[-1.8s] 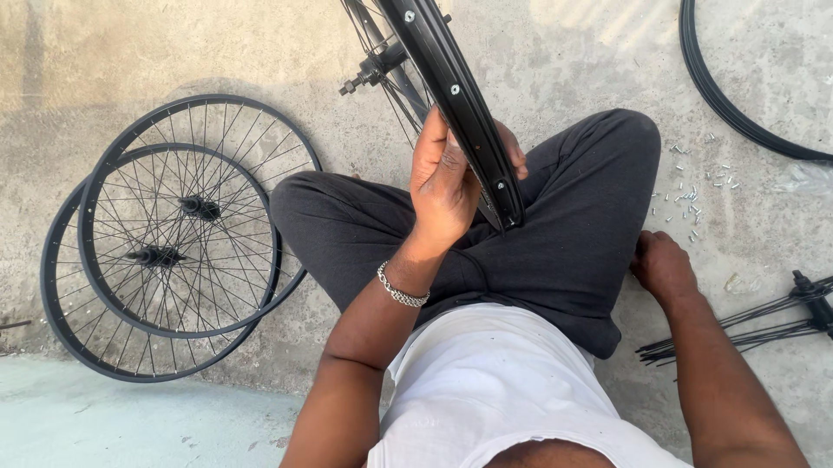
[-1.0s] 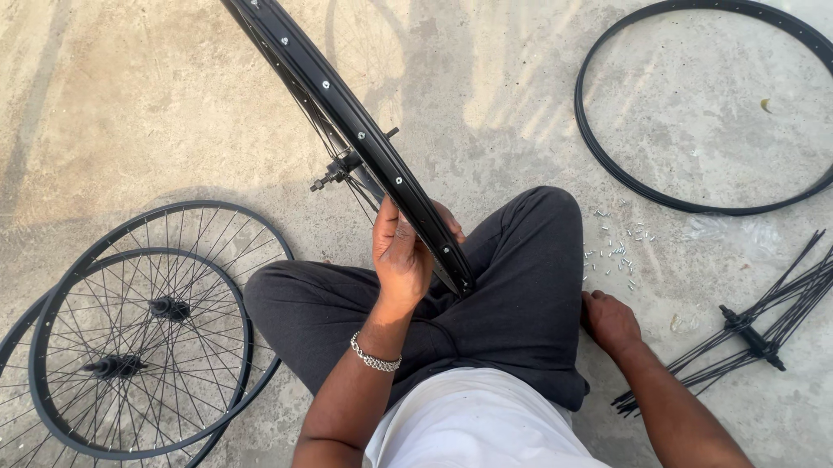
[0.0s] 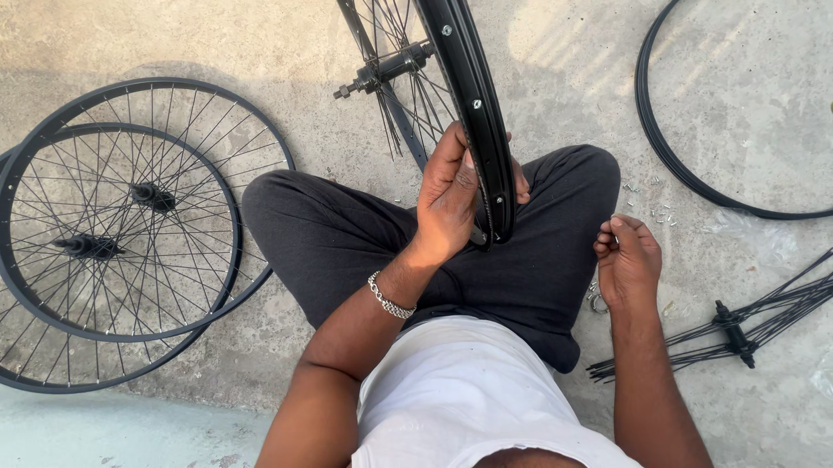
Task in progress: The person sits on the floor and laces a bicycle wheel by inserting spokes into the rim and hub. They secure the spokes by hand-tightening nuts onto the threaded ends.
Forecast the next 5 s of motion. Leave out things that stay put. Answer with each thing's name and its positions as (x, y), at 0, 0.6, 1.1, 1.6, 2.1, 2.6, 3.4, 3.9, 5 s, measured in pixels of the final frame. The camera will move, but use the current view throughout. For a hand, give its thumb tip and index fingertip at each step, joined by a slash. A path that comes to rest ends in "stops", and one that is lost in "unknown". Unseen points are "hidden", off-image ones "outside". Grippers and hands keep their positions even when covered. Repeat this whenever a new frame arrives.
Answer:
partly laced black bicycle wheel: (427, 88) (423, 91) (416, 88) (412, 85) (412, 89) (419, 89) (413, 92) (399, 97) (440, 106)
small silver spoke nut: (614, 239) (556, 188) (492, 166) (483, 168) hidden hidden hidden (478, 166) (482, 173)
left hand: (470, 150)/(500, 147) (463, 149)/(490, 151) (470, 149)/(486, 160) (474, 158)/(490, 155) (479, 164)/(508, 140) (489, 156)/(515, 128) (479, 148)/(505, 139) (451, 146)/(493, 140) (467, 162)/(496, 162)
right hand: (614, 220)/(614, 219) (570, 195)/(561, 190) (495, 176)/(505, 166) (484, 175)/(498, 161) (488, 173)/(494, 165) (499, 173)/(509, 166) (486, 173)/(513, 161) (500, 325)/(507, 326) (519, 313)/(508, 312)

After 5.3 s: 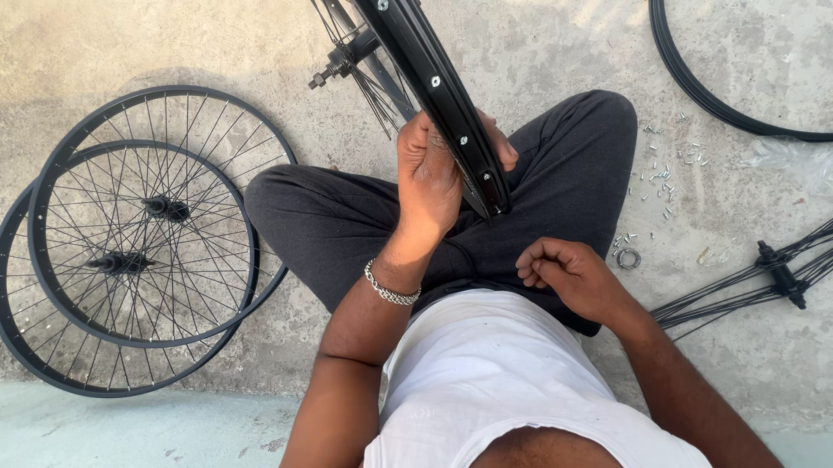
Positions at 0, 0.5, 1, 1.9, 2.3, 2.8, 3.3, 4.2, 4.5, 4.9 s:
partly laced black bicycle wheel: (406, 73) (400, 75) (391, 76) (408, 88) (425, 85) (428, 85) (421, 82) (424, 76) (413, 75) (399, 54)
small silver spoke nut: (463, 140) (470, 140) (475, 132) (468, 103) (472, 99) (474, 100) (474, 103) (481, 104) (473, 113) (469, 110)
small silver spoke nut: (535, 255) (531, 204) (531, 197) (545, 188) (534, 218) (519, 203) (495, 188) (497, 193) hidden hidden
left hand: (444, 122)/(487, 132) (456, 148)/(473, 134) (453, 123)/(497, 111) (471, 168)/(492, 171) (479, 170)/(490, 179) (480, 172)/(494, 176) (481, 173)/(494, 180) (486, 185)/(502, 173) (482, 190)/(505, 171) (483, 180)/(509, 181)
right hand: (535, 260)/(519, 265) (538, 209)/(530, 202) (541, 194)/(530, 197) (549, 191)/(546, 186) (536, 224)/(523, 197) (522, 210)/(529, 204) (496, 200)/(508, 189) (497, 200)/(502, 196) stops

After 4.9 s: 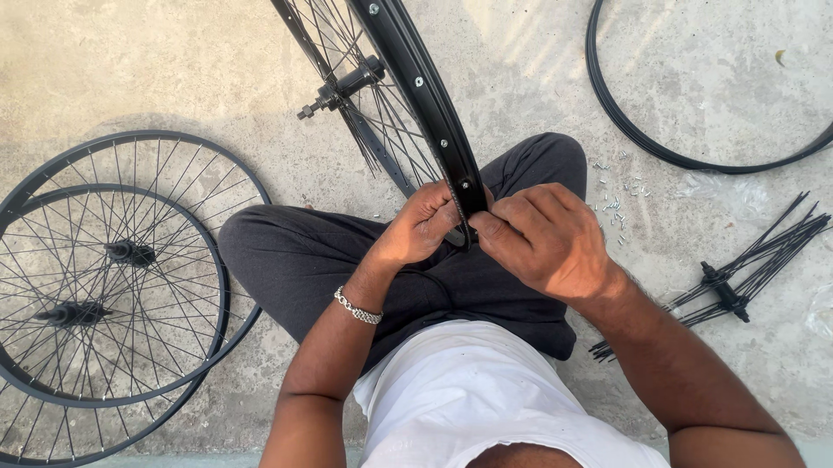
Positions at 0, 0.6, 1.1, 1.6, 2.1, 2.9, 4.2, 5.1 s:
partly laced black bicycle wheel: (380, 97) (369, 73) (367, 67) (368, 66) (364, 67) (363, 72) (389, 80) (423, 88)
left hand: (461, 205)/(485, 205) (454, 210)/(479, 206) (457, 208)/(479, 207) (459, 207)/(479, 207) (461, 203)/(478, 204) (456, 202)/(474, 192) (472, 172)/(503, 159) (369, 131)/(347, 126)
right hand: (478, 224)/(478, 213) (481, 228)/(484, 212) (482, 227)/(486, 209) (483, 227)/(483, 213) (481, 225)/(483, 214) (484, 229)/(482, 212) (458, 242)/(464, 226) (457, 226)/(466, 206)

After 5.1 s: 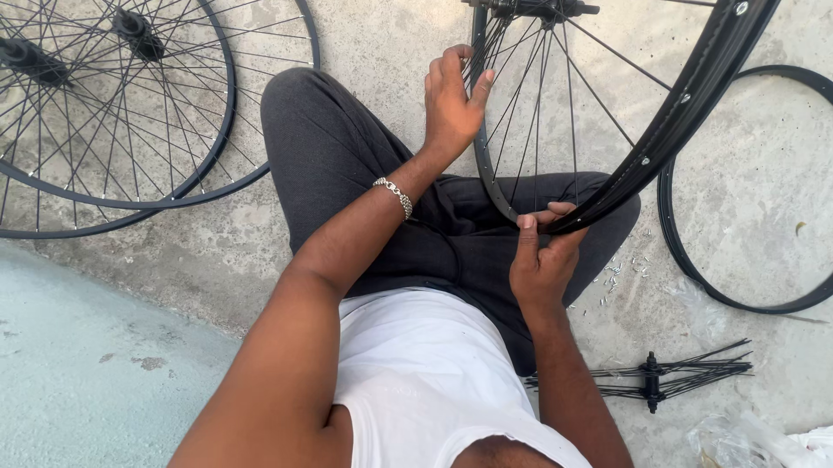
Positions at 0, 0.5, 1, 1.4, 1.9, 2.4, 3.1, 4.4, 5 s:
partly laced black bicycle wheel: (592, 72) (601, 94) (594, 106) (591, 106) (590, 105) (588, 103) (594, 101) (586, 100) (597, 106)
left hand: (496, 72)/(476, 50) (520, 106)/(504, 123) (510, 100)/(525, 89) (496, 49)/(517, 17) (493, 42)/(512, 14) (492, 36)/(510, 13) (491, 47)/(516, 14) (492, 48)/(496, 41) (514, 150)/(511, 140)
right hand: (528, 218)/(548, 205) (523, 215)/(532, 203) (523, 211)/(529, 206) (523, 211)/(528, 208) (522, 211)/(528, 210) (519, 212)/(526, 211) (520, 211)/(526, 211) (519, 214)/(524, 214) (528, 214)/(531, 207)

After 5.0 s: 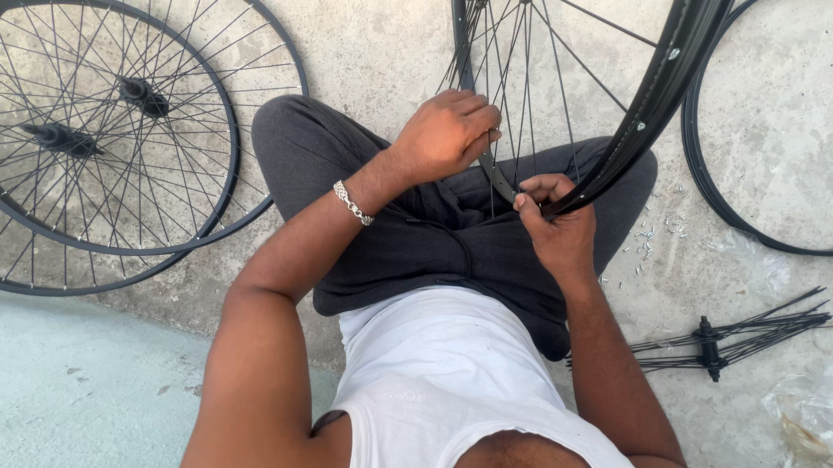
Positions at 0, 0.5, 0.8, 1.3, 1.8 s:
partly laced black bicycle wheel: (573, 72) (571, 75) (570, 85) (607, 65) (597, 75)
left hand: (494, 134)/(490, 124) (584, 157)/(599, 167) (583, 154)/(591, 163) (576, 167)/(572, 166) (573, 169)/(578, 166)
right hand: (519, 197)/(522, 189) (523, 211)/(532, 214) (516, 221)/(532, 224) (652, 251)/(660, 245) (621, 247)/(619, 241)

